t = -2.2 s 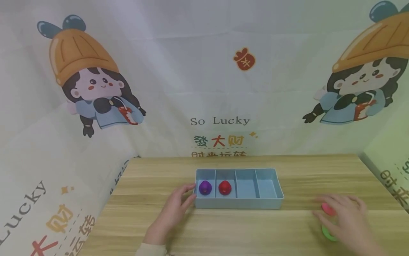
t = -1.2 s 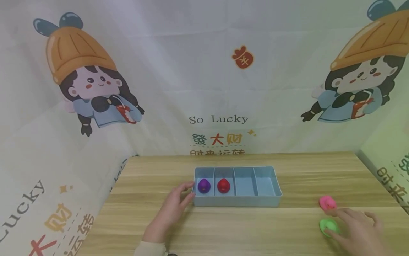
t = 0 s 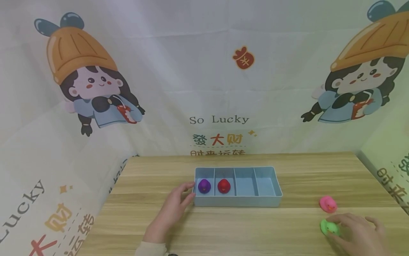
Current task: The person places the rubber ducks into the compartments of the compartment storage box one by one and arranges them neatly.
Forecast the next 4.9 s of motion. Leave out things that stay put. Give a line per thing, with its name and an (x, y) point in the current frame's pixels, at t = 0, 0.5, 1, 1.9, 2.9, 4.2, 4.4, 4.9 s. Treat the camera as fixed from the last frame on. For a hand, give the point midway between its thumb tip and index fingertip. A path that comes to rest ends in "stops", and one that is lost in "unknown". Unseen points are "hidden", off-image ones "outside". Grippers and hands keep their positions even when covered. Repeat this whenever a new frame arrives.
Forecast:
green rubber duck: (330, 228) (326, 222) (320, 217) (302, 202) (282, 189) (253, 180) (250, 180) (247, 182)
right hand: (312, 218) (310, 213) (305, 210) (289, 197) (270, 185) (243, 177) (241, 178) (237, 179)

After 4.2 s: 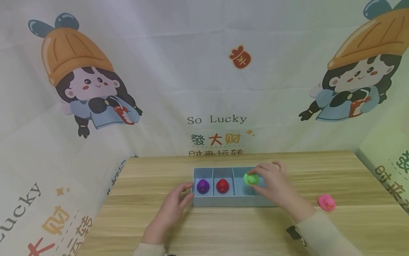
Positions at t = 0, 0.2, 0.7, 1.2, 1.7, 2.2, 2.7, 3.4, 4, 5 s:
green rubber duck: (251, 179) (249, 180) (245, 182) stops
right hand: (242, 177) (240, 178) (236, 179) (235, 181) (235, 182) (234, 181) (236, 179) (254, 174) (277, 180) (309, 194)

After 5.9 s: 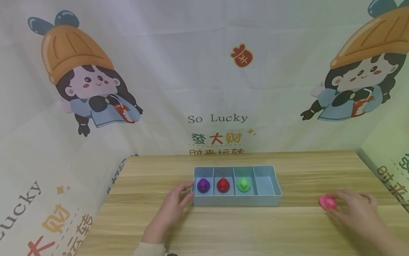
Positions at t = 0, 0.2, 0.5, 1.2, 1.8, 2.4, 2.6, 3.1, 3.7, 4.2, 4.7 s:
pink rubber duck: (328, 203) (327, 203) (327, 202) (316, 196) (307, 190) (298, 185) (297, 182) (284, 176) (272, 174) (265, 178) (263, 182)
right hand: (312, 199) (312, 199) (311, 197) (301, 192) (292, 186) (285, 181) (283, 179) (272, 173) (261, 173) (256, 176) (254, 179)

